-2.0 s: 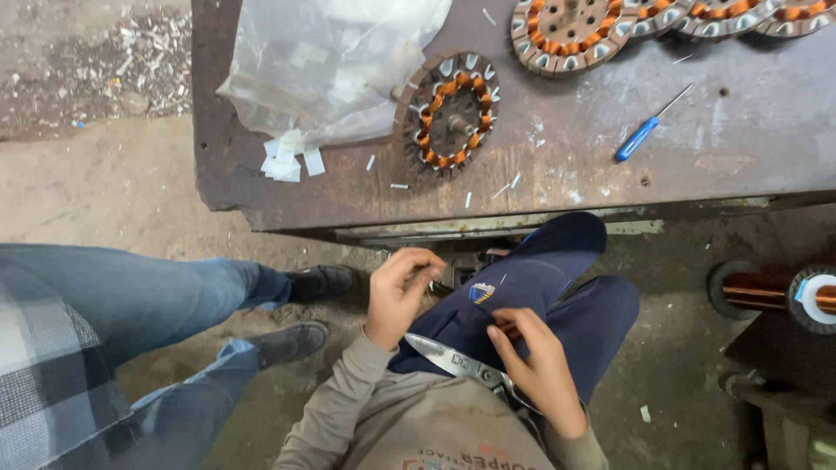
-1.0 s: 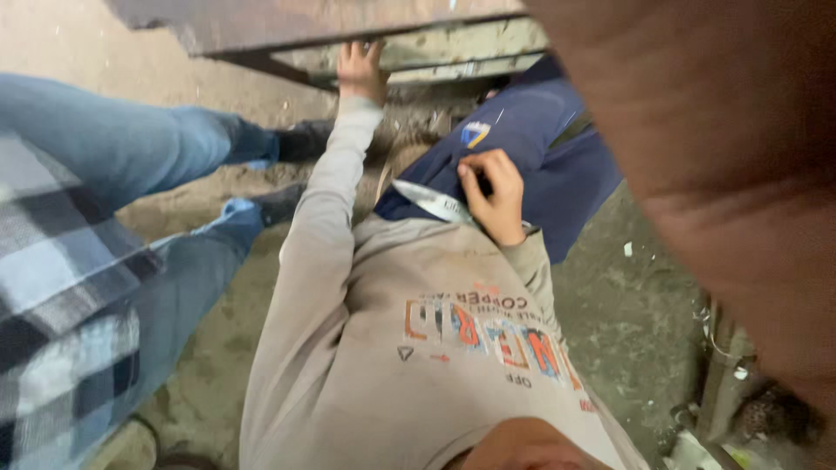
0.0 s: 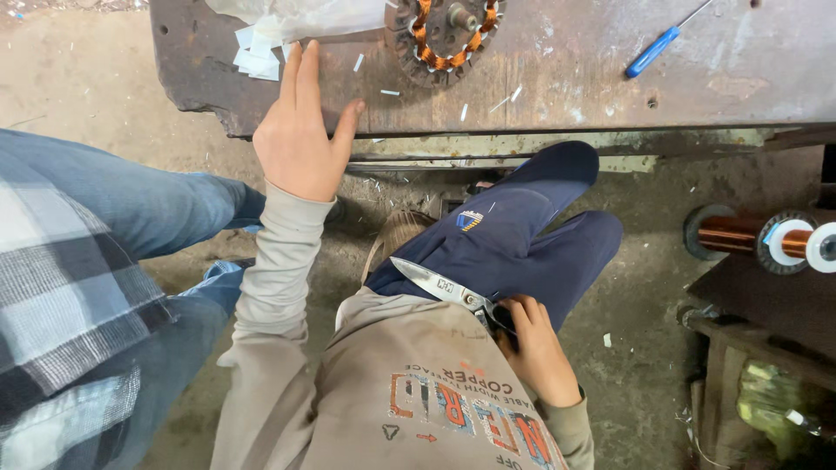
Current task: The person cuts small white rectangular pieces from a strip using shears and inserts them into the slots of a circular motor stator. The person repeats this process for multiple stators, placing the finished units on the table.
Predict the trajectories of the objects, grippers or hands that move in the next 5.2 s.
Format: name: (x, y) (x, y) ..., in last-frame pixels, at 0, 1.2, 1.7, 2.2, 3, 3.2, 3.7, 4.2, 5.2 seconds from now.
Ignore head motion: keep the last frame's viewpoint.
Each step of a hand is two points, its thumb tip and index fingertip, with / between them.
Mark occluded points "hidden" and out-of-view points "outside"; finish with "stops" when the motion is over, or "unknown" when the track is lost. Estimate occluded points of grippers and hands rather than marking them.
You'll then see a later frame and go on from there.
large metal shears: (464, 296) (379, 192) (383, 194) (385, 194) (390, 195) (389, 198) (385, 211) (390, 215) (455, 273)
small white insulation piece: hidden (343, 142) (360, 148) (345, 145) (332, 132) (329, 118) (324, 116) (353, 131) (295, 132)
left hand: (356, 104)/(313, 48) (347, 145)/(343, 126) (352, 156)/(348, 140) (351, 154)/(342, 135) (335, 139)/(332, 124) (334, 126)/(329, 99) (316, 117)/(315, 96) (351, 136)/(341, 114) (294, 145)/(282, 118)
right hand: (503, 338)/(504, 308) (370, 246)/(402, 221) (380, 217)/(401, 217) (369, 224)/(394, 216) (369, 225)/(390, 218) (372, 230)/(387, 225) (370, 240)/(386, 235) (372, 242)/(392, 240) (447, 283)/(481, 280)

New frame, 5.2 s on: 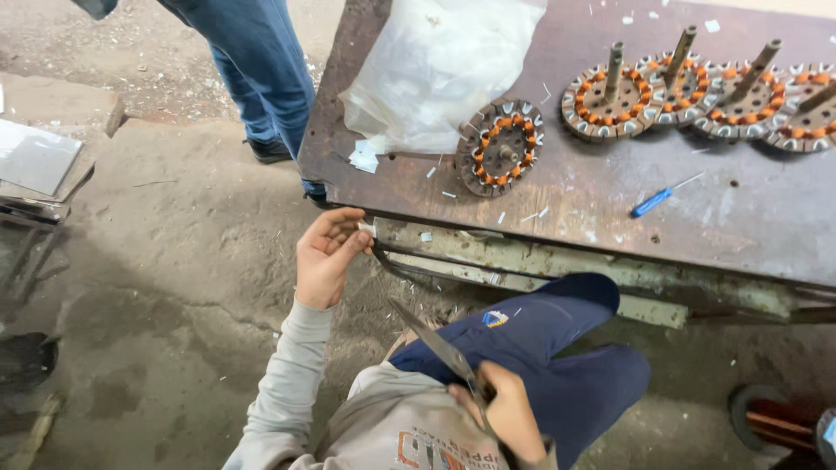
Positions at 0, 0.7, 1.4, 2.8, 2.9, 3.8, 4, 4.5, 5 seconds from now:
large metal shears: (464, 372) (485, 411) (469, 397) stops
copper-wound motor stator with shaft: (500, 149) (500, 149) (500, 149) (500, 149) (500, 149) (500, 149) (500, 149) (473, 132) (498, 142)
small white insulation piece: (366, 228) (471, 299) (487, 312) (469, 304) (478, 302) (496, 276) (491, 252) (472, 126) (506, 160)
left hand: (363, 236)/(360, 218) (461, 304)/(465, 288) (481, 310)/(483, 306) (465, 298)/(464, 290) (472, 299)/(477, 290) (488, 278)/(489, 273) (472, 234)/(469, 219) (471, 175)/(465, 143) (487, 198)/(488, 156)
right hand: (454, 391)/(487, 395) (508, 451)/(514, 430) (495, 312)/(495, 302) (470, 315)/(476, 299) (480, 312)/(487, 299) (498, 289)/(505, 277) (497, 261)/(505, 251) (474, 133)/(475, 119) (504, 164)/(515, 154)

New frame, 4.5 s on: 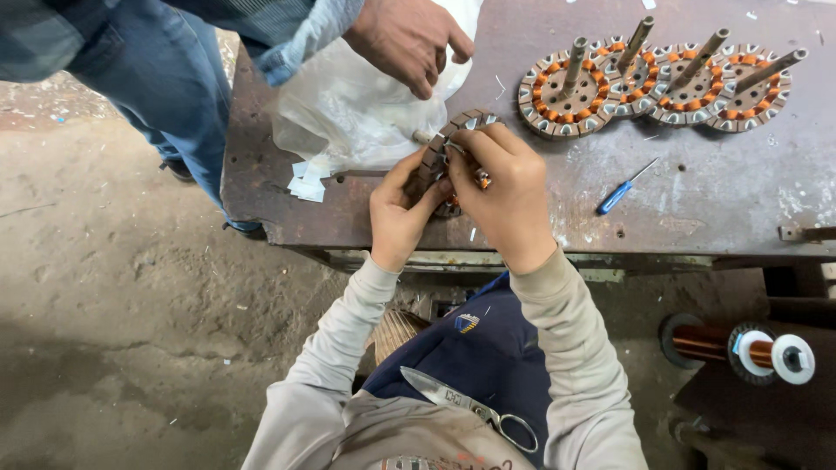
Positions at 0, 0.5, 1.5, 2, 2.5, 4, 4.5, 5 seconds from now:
copper-wound motor stator with shaft: (457, 157) (490, 180) (502, 190) (499, 197) (488, 221) (488, 219) (476, 170) (486, 174)
small white insulation piece: (452, 145) (498, 183) (509, 197) (502, 217) (494, 236) hidden (486, 183) (493, 196)
left hand: (446, 186)/(434, 146) (472, 217)/(471, 173) (479, 217)/(489, 176) (486, 220)/(492, 188) (498, 251)/(481, 213) (485, 230)/(484, 201) (474, 200)/(480, 165) (483, 214)/(496, 169)
right hand: (455, 152)/(455, 136) (495, 187)/(508, 176) (514, 195)/(518, 196) (502, 226)/(531, 205) (494, 240)/(492, 203) (506, 211)/(521, 192) (484, 192)/(497, 186) (496, 198)/(504, 192)

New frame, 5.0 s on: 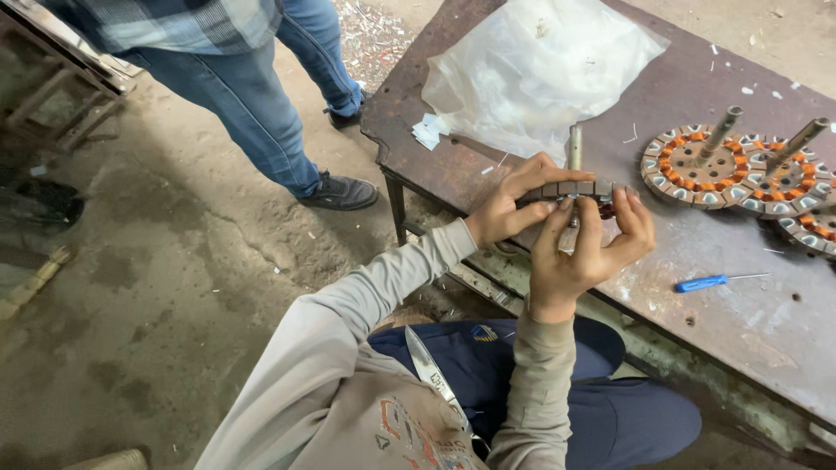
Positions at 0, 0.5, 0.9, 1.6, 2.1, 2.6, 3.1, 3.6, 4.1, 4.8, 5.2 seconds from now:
large metal shears: (444, 390) (444, 390) (444, 390) (444, 390) (444, 390) (444, 390) (440, 412) (424, 430) (484, 409) (487, 308) (485, 311)
copper-wound motor stator with shaft: (572, 195) (589, 193) (595, 206) (583, 213) (572, 197) (557, 166) stops
small white insulation piece: (570, 198) (590, 200) hidden hidden (570, 147) (557, 117) (544, 84) (574, 97) (558, 131) (531, 254) (532, 255)
left hand: (552, 213)/(584, 175) (568, 214)/(599, 175) (569, 224)/(603, 192) (588, 192)/(593, 191) (561, 144)/(569, 142) (538, 102)/(539, 98) (551, 90)/(549, 75) (569, 102)/(577, 84) (553, 139)/(556, 119) (522, 255)/(529, 245) (524, 256)/(530, 247)
right hand: (571, 203)/(581, 197) (594, 202)/(603, 198) (602, 212)/(652, 189) (600, 221)/(638, 206) (559, 203)/(630, 167) (560, 268)/(596, 235) (456, 456)/(462, 427) outside/(453, 458) (472, 453)/(496, 461) (454, 300)/(468, 303) (461, 298)/(480, 291)

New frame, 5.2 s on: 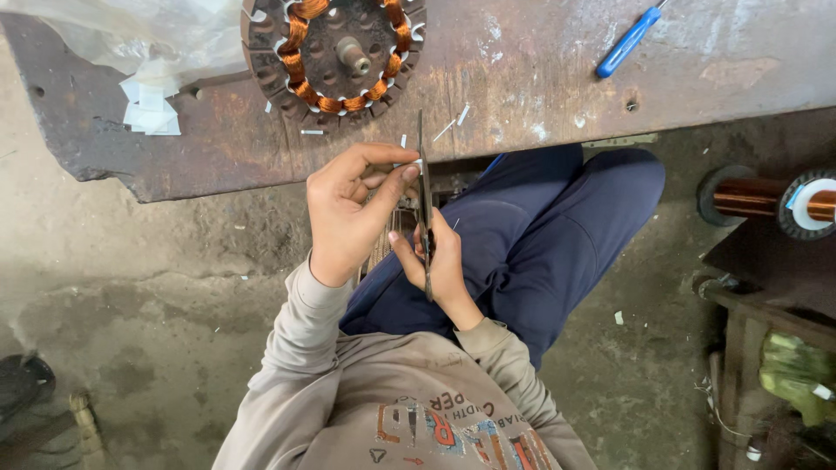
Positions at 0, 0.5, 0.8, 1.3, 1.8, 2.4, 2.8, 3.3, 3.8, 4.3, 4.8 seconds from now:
large metal shears: (427, 222) (424, 224) (422, 220) (419, 224) (423, 215) (497, 297) (457, 338) (436, 339) stops
small white insulation piece: (417, 166) (417, 177) (413, 178) (414, 182) (412, 187) (398, 205) (445, 230) (450, 256) (422, 239) (382, 227) (337, 222)
left hand: (409, 175)/(407, 159) (405, 184)/(406, 169) (405, 184)/(404, 166) (402, 189)/(403, 170) (406, 195)/(405, 175) (387, 211)/(380, 199) (429, 256)/(435, 227) (440, 263)/(441, 240) (409, 243)/(413, 227) (378, 227)/(379, 214) (341, 213)/(331, 204)
right hand: (393, 236)/(407, 211) (385, 242)/(407, 215) (397, 233)/(416, 232) (383, 249)/(414, 225) (396, 233)/(419, 241) (476, 319)/(510, 322) (497, 377)/(499, 346) (458, 266)/(459, 248) (422, 235)/(422, 224) (380, 230)/(377, 217) (342, 244)/(319, 223)

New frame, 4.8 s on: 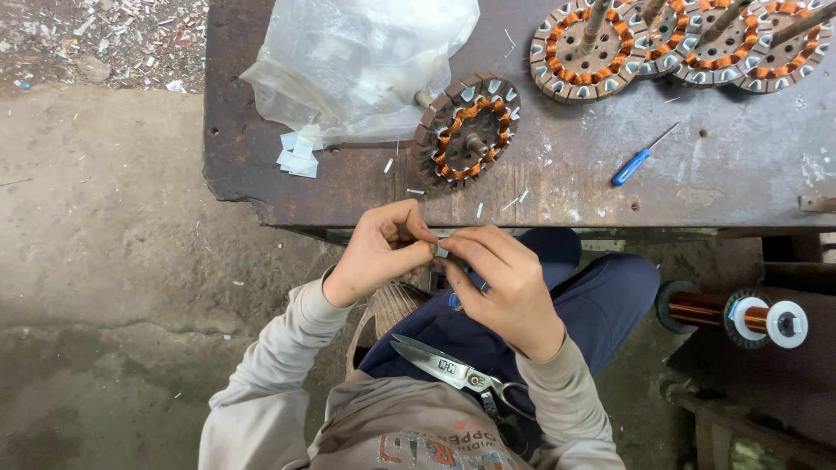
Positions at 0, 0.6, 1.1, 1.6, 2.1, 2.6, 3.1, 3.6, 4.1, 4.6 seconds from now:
copper-wound motor stator with shaft: (468, 131) (457, 129) (465, 124) (472, 152) (490, 180) (493, 180) (517, 176) (515, 176) (521, 190) (505, 182)
small white insulation piece: (440, 249) (441, 116) (443, 113) (469, 147) (493, 193) (495, 193) (515, 191) (517, 191) (507, 196) (498, 201)
left hand: (431, 247)/(424, 239) (419, 153)/(416, 121) (437, 154)/(417, 114) (460, 170)/(445, 127) (494, 194)/(480, 156) (494, 194)/(481, 158) (480, 183)/(484, 155) (467, 197)/(466, 158) (476, 200)/(476, 164) (491, 206)/(462, 162)
right hand: (451, 263)/(449, 242) (441, 126)/(447, 112) (455, 125)/(463, 69) (475, 149)/(487, 112) (493, 191)/(522, 167) (496, 185)/(524, 168) (503, 204)/(522, 207) (501, 192)/(527, 198) (517, 219)/(536, 207) (525, 221)/(547, 186)

